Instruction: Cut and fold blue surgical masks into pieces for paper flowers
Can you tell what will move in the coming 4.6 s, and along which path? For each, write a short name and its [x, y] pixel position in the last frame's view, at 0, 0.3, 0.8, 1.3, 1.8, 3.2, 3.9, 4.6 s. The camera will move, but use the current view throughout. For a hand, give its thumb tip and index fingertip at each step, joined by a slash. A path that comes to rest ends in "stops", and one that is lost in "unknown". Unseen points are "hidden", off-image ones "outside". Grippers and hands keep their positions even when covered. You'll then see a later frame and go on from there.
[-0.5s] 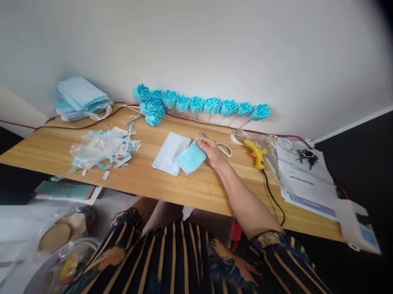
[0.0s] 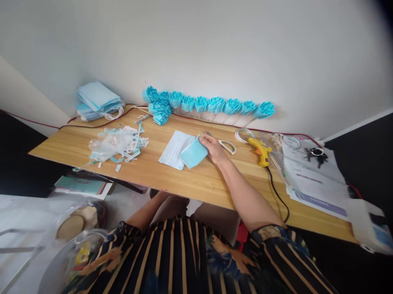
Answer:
folded blue mask piece: [194, 153] [193, 154] [193, 152] [204, 142] [207, 125] [206, 144] [213, 140] [217, 137]
right hand: [199, 137]/[198, 143] [197, 138]/[198, 144] [198, 137]/[199, 143] [207, 125]/[206, 129] [203, 137]/[204, 135] [213, 132]/[210, 134] [225, 127]/[222, 134] [235, 124]/[230, 133]

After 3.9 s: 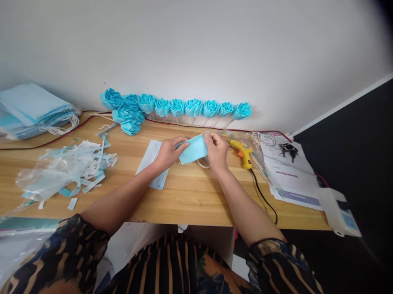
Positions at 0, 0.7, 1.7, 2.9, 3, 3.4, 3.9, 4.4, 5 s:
folded blue mask piece: [193, 149] [197, 145] [184, 135] [193, 147] [195, 144] [198, 145] [199, 145] [198, 146] [183, 161]
left hand: [189, 143]/[189, 145] [185, 139]/[182, 145] [178, 129]/[176, 133] [187, 142]/[188, 143] [186, 140]/[185, 142] [188, 142]/[183, 145] [190, 143]/[185, 146] [189, 143]/[185, 146] [196, 147]/[194, 145]
right hand: [205, 134]/[202, 141] [214, 130]/[211, 139] [184, 149]/[185, 148] [204, 134]/[201, 139] [210, 132]/[207, 138] [214, 131]/[211, 137] [215, 130]/[212, 135] [215, 131]/[212, 135] [192, 146]/[188, 146]

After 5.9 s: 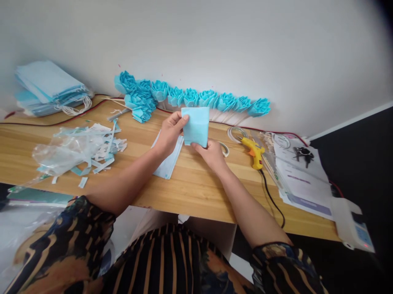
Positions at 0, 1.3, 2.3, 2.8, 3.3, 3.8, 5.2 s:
folded blue mask piece: [195, 127] [199, 147] [216, 140] [216, 142] [202, 152] [199, 145] [195, 145]
left hand: [191, 116]/[186, 123] [204, 136]/[201, 139] [206, 145]/[196, 148] [206, 151]/[196, 151] [209, 143]/[208, 138] [204, 133]/[197, 135] [200, 133]/[197, 137]
right hand: [192, 143]/[198, 149] [209, 132]/[206, 137] [236, 123]/[231, 129] [234, 123]/[228, 129] [212, 133]/[208, 135] [205, 135]/[204, 126] [203, 133]/[200, 139]

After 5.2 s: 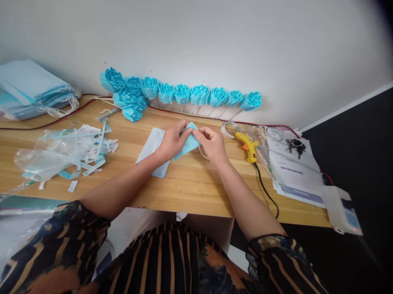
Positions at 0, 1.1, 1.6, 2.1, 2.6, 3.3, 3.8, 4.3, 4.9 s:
folded blue mask piece: [188, 141] [198, 137] [204, 139] [209, 138] [210, 139] [193, 153] [187, 125] [182, 130] [188, 136]
left hand: [192, 129]/[189, 133] [198, 142]/[193, 141] [203, 151]/[194, 150] [204, 144]/[196, 148] [202, 148]/[190, 150] [203, 143]/[198, 142] [187, 118]/[186, 116] [181, 114]/[182, 119] [189, 123]/[182, 132]
right hand: [194, 129]/[193, 136] [212, 121]/[209, 130] [220, 119]/[217, 129] [225, 118]/[221, 126] [225, 118]/[220, 124] [194, 135]/[191, 134] [190, 134]/[189, 126] [179, 146]/[184, 151] [200, 125]/[192, 129]

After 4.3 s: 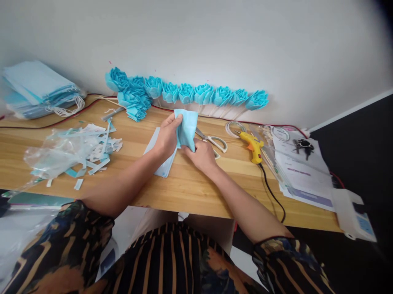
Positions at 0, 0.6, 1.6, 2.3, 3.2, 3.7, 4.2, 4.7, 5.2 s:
folded blue mask piece: [186, 129] [192, 135] [187, 130] [171, 117] [165, 114] [167, 110] [169, 114] [172, 118] [172, 120]
white-handled scissors: [210, 140] [210, 140] [210, 140] [207, 140] [199, 144] [196, 143] [191, 144] [186, 140] [188, 143]
left hand: [185, 113]/[185, 118] [193, 123]/[185, 132] [192, 120]/[188, 122] [175, 107]/[173, 107] [162, 102]/[161, 101] [164, 98]/[162, 97] [166, 103]/[166, 102] [170, 108]/[170, 109] [173, 108]/[172, 110]
right hand: [183, 146]/[187, 150] [204, 125]/[196, 129] [190, 136]/[192, 141] [198, 142]/[197, 144] [216, 145]/[192, 147] [205, 147]/[187, 149] [201, 146]/[187, 149] [197, 140]/[183, 145] [201, 144]/[181, 147]

